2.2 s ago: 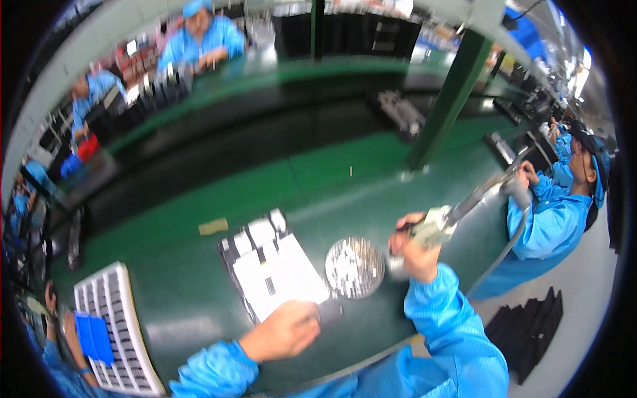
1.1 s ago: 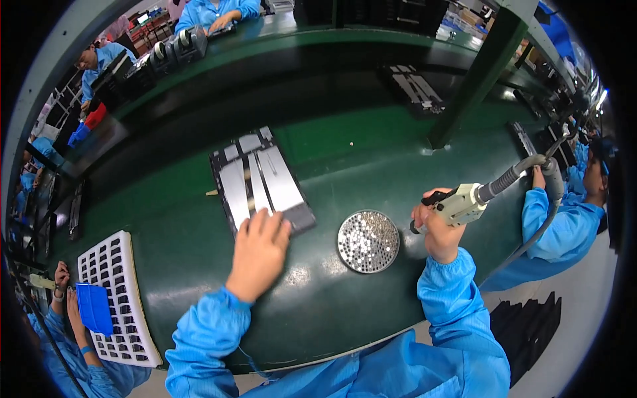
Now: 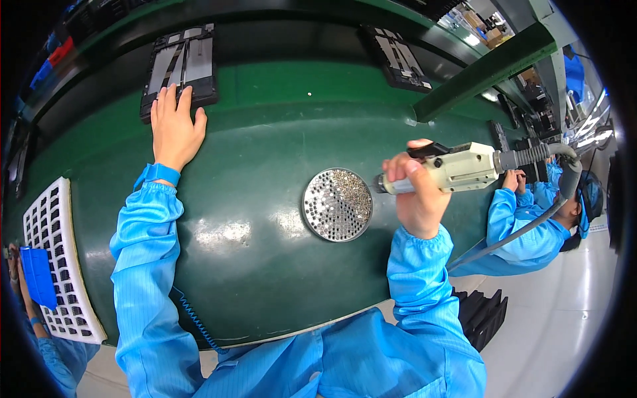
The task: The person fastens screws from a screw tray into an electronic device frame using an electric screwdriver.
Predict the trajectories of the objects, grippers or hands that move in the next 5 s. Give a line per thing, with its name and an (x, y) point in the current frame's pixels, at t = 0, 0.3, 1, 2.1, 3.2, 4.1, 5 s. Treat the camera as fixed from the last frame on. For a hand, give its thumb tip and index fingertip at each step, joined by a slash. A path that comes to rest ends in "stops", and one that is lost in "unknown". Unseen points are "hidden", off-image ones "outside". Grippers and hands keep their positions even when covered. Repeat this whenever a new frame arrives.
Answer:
black and silver device frame: (182, 68) (179, 68) (176, 67) (174, 54) stops
black and silver device frame: (398, 60) (398, 60) (398, 60) (398, 60) (378, 65) (302, 181) (282, 188)
cream electric screwdriver: (456, 169) (413, 153) (420, 149) (468, 174) (459, 173) (472, 177) (479, 178)
left hand: (196, 109)/(186, 87) (200, 107)/(188, 84) (210, 105)/(198, 82) (274, 102)/(272, 74) (297, 101)/(323, 71) (306, 248)/(303, 226) (318, 267)/(322, 255)
right hand: (406, 162)/(411, 142) (359, 156)/(363, 132) (369, 152)/(373, 131) (443, 171)/(453, 157) (438, 171)/(446, 162) (437, 175)/(444, 157) (443, 174)/(449, 157)

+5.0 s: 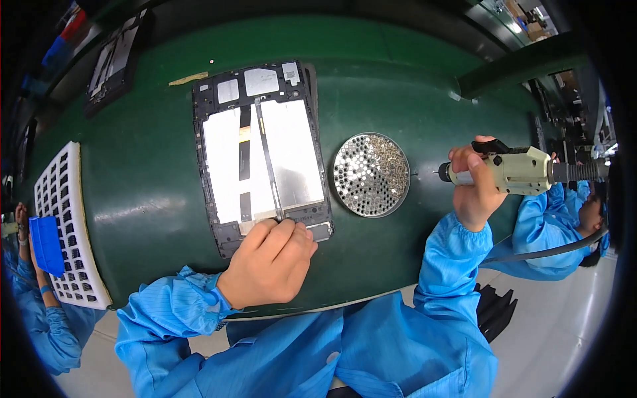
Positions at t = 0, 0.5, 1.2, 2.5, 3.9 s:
black and silver device frame: (261, 156) (251, 162) (253, 165) (247, 154) (253, 149)
cream electric screwdriver: (513, 171) (513, 170) (512, 171) (412, 267) (474, 162)
left hand: (305, 247)/(308, 235) (315, 245)/(311, 237) (311, 243)/(311, 233) (310, 245)/(322, 226) (305, 263)/(323, 246)
right hand: (469, 157)/(479, 137) (470, 157)/(476, 135) (470, 157)/(478, 137) (359, 264)/(371, 220) (414, 165)/(430, 124)

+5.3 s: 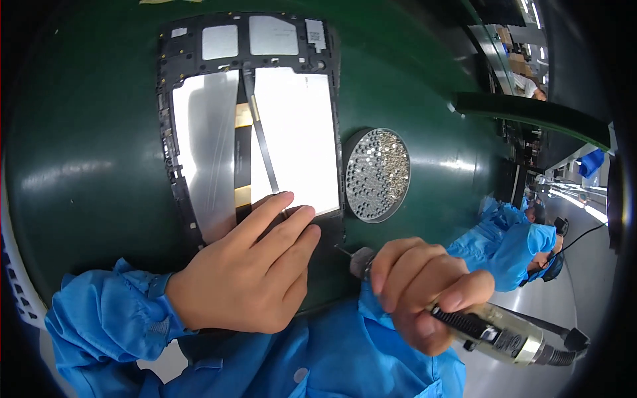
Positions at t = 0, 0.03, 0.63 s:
cream electric screwdriver: (488, 330) (483, 338) (467, 348)
right hand: (424, 324)/(460, 297) (413, 330)/(449, 305) (366, 322)/(408, 309)

